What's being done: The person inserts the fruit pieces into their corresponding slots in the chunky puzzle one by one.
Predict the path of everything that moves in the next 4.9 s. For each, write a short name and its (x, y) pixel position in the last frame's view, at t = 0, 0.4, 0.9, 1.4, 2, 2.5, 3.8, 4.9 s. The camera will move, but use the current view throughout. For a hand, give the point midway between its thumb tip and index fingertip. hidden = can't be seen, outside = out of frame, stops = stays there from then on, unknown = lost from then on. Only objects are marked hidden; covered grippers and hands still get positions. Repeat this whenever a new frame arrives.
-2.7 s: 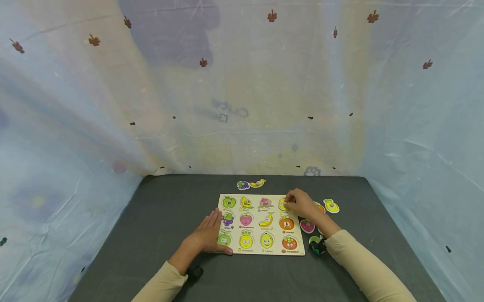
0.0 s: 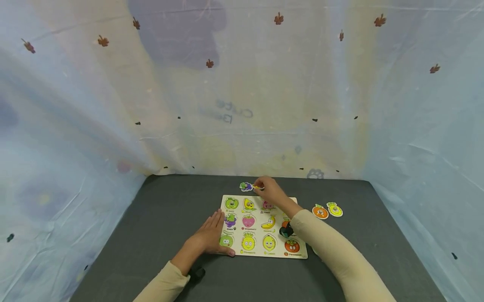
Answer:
purple grapes puzzle piece: (246, 187) (246, 187) (246, 186) (246, 187) (246, 188) (246, 188) (243, 195) (236, 215)
right hand: (251, 189) (249, 187) (242, 186) (242, 186) (242, 188) (242, 187) (240, 197) (233, 215)

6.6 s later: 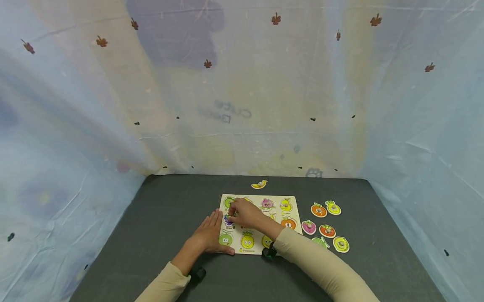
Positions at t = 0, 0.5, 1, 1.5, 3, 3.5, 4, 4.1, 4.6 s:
right hand: (225, 220) (227, 220) (238, 218) (254, 212) (303, 223) (307, 229) stops

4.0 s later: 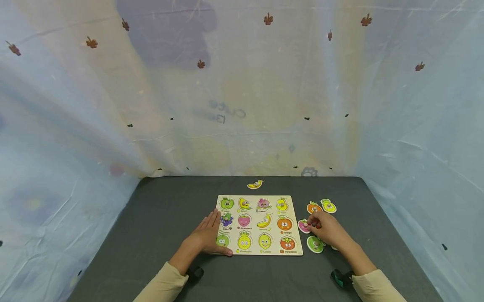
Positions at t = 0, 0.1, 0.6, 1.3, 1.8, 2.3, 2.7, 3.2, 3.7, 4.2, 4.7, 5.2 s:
pink strawberry puzzle piece: (305, 226) (305, 226) (305, 226) (304, 226) (303, 221) (297, 220) (287, 221) (276, 222) (268, 223) (259, 223) (253, 223) (247, 223)
right hand: (305, 228) (305, 229) (305, 229) (302, 227) (301, 222) (294, 220) (285, 221) (274, 223) (265, 223) (257, 223) (250, 224) (245, 224)

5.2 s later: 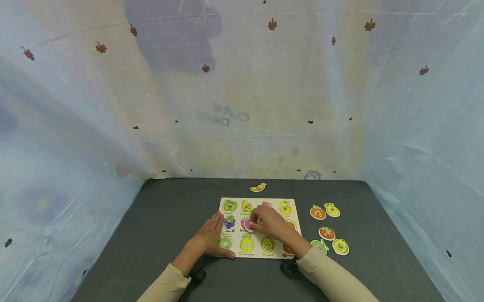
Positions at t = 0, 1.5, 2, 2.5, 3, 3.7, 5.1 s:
right hand: (247, 226) (243, 224) (243, 221) (249, 208) (251, 199) (254, 190) (256, 191)

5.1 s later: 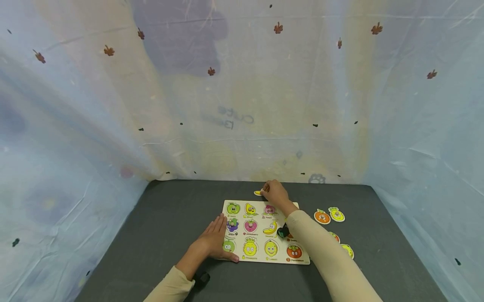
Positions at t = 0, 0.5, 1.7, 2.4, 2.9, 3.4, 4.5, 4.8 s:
yellow banana puzzle piece: (261, 192) (261, 193) (260, 191) (265, 200) (269, 211) (271, 221) (271, 229) (271, 229)
right hand: (259, 193) (259, 193) (259, 193) (264, 202) (267, 213) (269, 223) (270, 230) (270, 231)

